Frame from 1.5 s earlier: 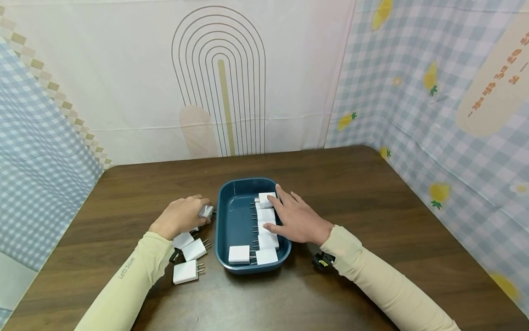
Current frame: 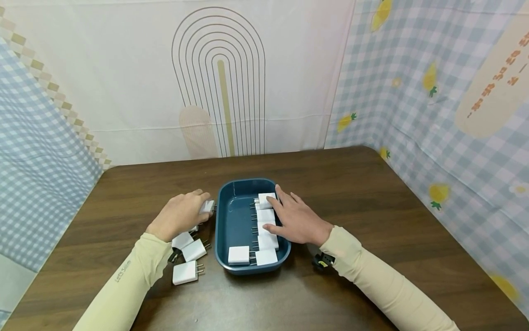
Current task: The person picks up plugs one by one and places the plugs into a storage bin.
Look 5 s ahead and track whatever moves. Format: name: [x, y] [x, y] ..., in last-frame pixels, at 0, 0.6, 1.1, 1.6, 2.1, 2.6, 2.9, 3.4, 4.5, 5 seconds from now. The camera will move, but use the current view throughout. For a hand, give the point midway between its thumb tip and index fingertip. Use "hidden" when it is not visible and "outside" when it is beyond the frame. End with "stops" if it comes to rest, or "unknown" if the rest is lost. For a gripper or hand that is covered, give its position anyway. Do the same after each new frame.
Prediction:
white charger plug: [207, 207] [205, 203] [206, 201] [215, 203] [226, 210] [234, 219] [235, 222] [235, 225] [237, 230] [238, 234]
left hand: [212, 208] [210, 204] [210, 202] [223, 203] [236, 208] [242, 220] [244, 223] [244, 226] [246, 232] [246, 237]

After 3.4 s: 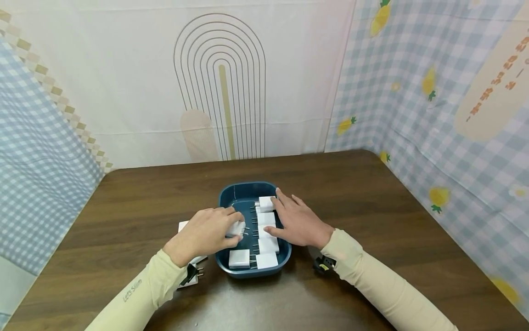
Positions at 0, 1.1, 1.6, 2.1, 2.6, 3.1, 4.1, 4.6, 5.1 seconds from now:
white charger plug: [236, 228] [238, 233] [239, 236] [240, 238] [241, 240] stops
left hand: [245, 229] [247, 235] [247, 240] stops

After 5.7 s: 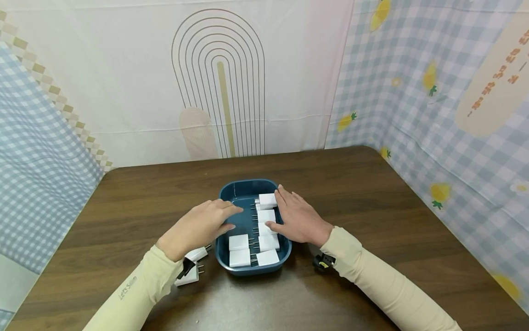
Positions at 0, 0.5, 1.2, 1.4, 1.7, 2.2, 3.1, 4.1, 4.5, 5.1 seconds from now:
white charger plug: [191, 224] [191, 224] [191, 224] [191, 224] [191, 224] [196, 224] [194, 223] [195, 221] [196, 217] [202, 213]
left hand: [239, 220] [224, 207] [201, 220] [200, 221] [200, 224] [199, 225] [199, 223] [200, 221] [201, 217] [207, 213]

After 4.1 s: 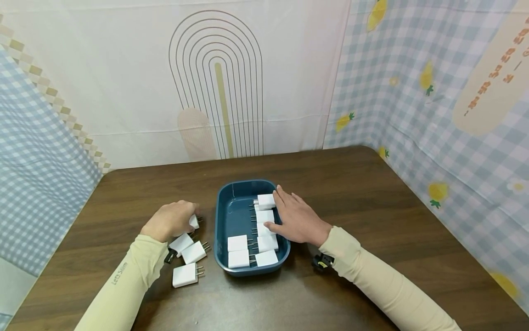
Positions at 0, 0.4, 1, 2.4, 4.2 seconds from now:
white charger plug: [193, 222] [194, 218] [200, 213] [209, 208] [234, 221]
left hand: [198, 222] [199, 218] [206, 213] [215, 206] [241, 220]

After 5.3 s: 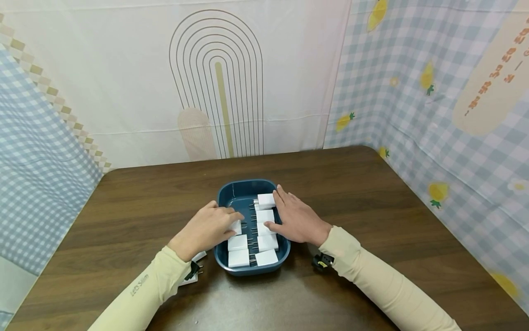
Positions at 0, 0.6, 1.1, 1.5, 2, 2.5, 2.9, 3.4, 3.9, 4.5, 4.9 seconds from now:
left hand: [243, 227] [243, 230] [243, 231] [244, 230] [243, 231] [243, 231] [240, 229] [224, 210] [206, 219] [191, 233] [191, 235]

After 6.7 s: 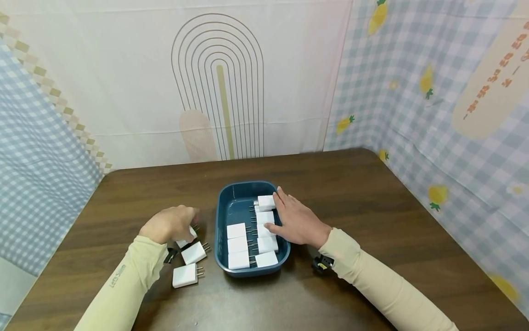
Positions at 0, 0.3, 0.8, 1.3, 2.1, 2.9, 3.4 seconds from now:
white charger plug: [187, 236] [192, 231] [197, 227] [201, 223] [203, 217] [205, 216] [215, 215]
left hand: [196, 233] [201, 228] [205, 225] [207, 223] [208, 216] [210, 215] [221, 213]

